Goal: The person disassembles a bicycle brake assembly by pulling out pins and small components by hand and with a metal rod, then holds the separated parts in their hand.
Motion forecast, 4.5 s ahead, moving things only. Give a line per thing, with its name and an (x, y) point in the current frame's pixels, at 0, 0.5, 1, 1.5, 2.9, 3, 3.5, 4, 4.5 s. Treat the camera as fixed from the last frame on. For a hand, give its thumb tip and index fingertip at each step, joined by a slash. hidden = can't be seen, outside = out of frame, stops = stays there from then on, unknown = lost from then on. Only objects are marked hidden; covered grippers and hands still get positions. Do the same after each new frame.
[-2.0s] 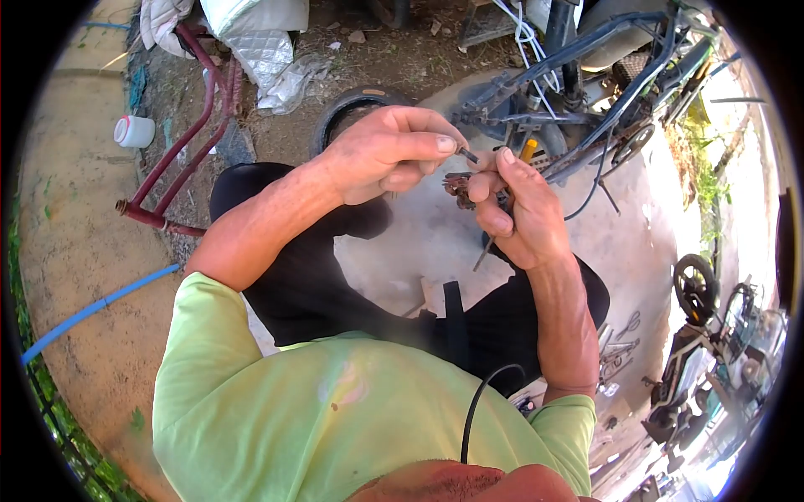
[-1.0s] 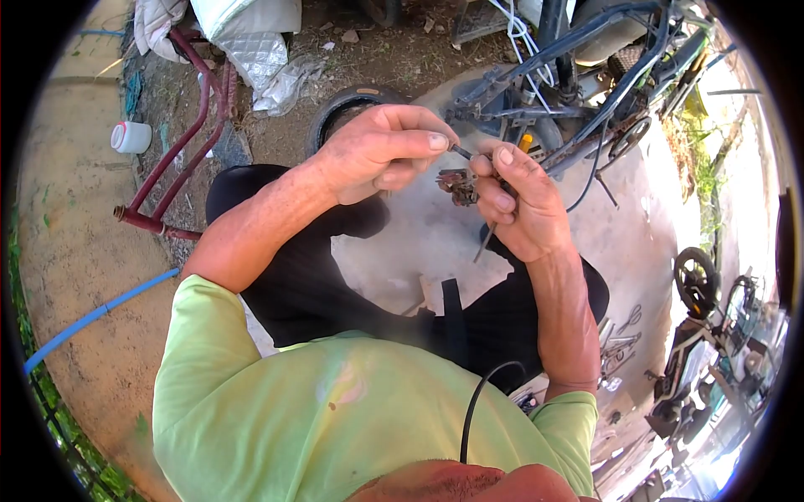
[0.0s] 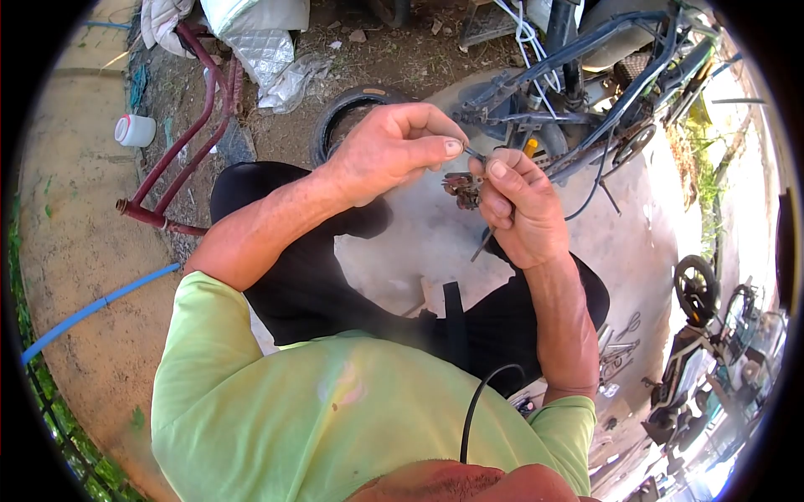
thin metal rod (hex key): (484, 243) (477, 234) (469, 225) (473, 217) (498, 227) (499, 226) hidden hidden hidden
small dark metal bolt: (474, 153) (472, 153) (459, 156) (458, 112) (465, 105) (463, 103) hidden hidden hidden
left hand: (457, 146)/(460, 147) (459, 150)/(459, 147) (448, 151)/(448, 158) (450, 107)/(447, 113) (457, 104)/(464, 92) (452, 100)/(459, 91) (444, 94)/(455, 87) (446, 88)/(448, 85) (459, 97)/(457, 87)
right hand: (497, 162)/(491, 163) (486, 159)/(484, 153) (456, 165)/(460, 155) (468, 148)/(473, 132) (497, 151)/(488, 144) (498, 147)/(490, 138) (456, 118)/(465, 110) stops

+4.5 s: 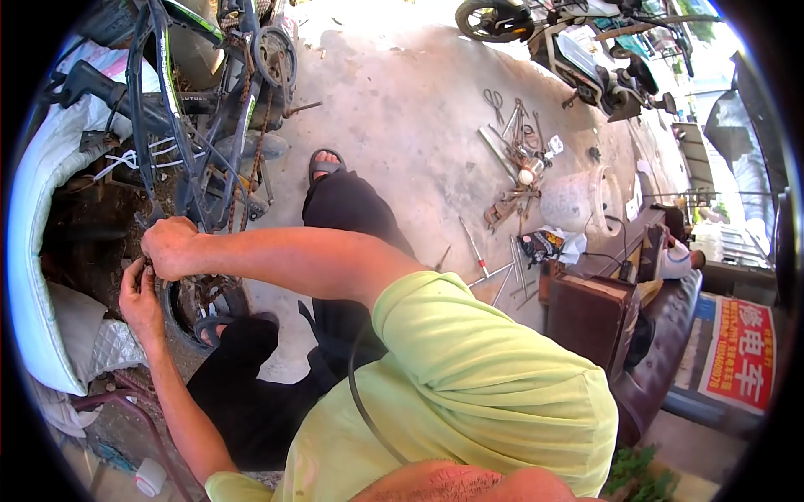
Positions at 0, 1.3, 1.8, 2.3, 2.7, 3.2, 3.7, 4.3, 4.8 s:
thin metal rod (hex key): hidden hidden hidden hidden (202, 279) (205, 287) (213, 296) (207, 303) (215, 296)
small dark metal bolt: hidden (147, 264) (149, 263) (135, 264) (158, 277) (161, 283) hidden hidden hidden
small metal nuts and washers: hidden hidden hidden hidden (173, 270) (173, 277) (185, 290) (173, 295) (181, 291)
left hand: (146, 264)/(142, 258) (145, 269)/(143, 268) (146, 268)/(144, 269) (138, 273)/(132, 267) (142, 291)/(140, 282) (152, 300)/(146, 289) (173, 304)/(168, 290) (157, 300)/(153, 289) (172, 307)/(167, 291)
right hand: (160, 271)/(160, 259) (151, 268)/(151, 258) (153, 272)/(150, 256) (136, 258)/(144, 254) (122, 241)/(150, 276) (122, 245)/(149, 279) (135, 264)/(162, 296) (126, 264)/(154, 299) (135, 264)/(163, 293)

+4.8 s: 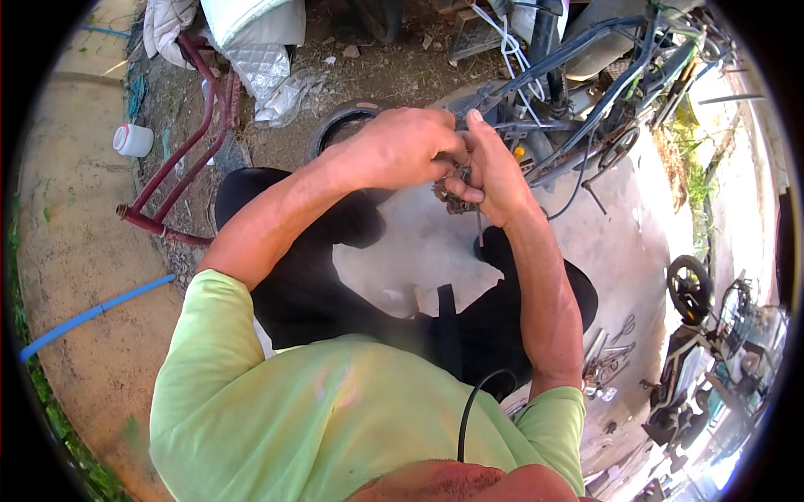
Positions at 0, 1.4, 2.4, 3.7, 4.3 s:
thin metal rod (hex key): (479, 220) (479, 211) (476, 218) (435, 140) hidden
small dark metal bolt: hidden (456, 132) (469, 135) (473, 129) (456, 130)
small metal nuts and washers: (464, 174) hidden hidden (482, 131) (469, 131)
left hand: (444, 168)/(459, 158) (451, 118)/(448, 122) (457, 141)/(457, 132) (431, 136)/(459, 123) (447, 139)/(455, 124)
right hand: (478, 112)/(442, 146) (471, 128)/(461, 136) (477, 121)/(448, 141) (519, 107)/(478, 93) (512, 106)/(459, 91)

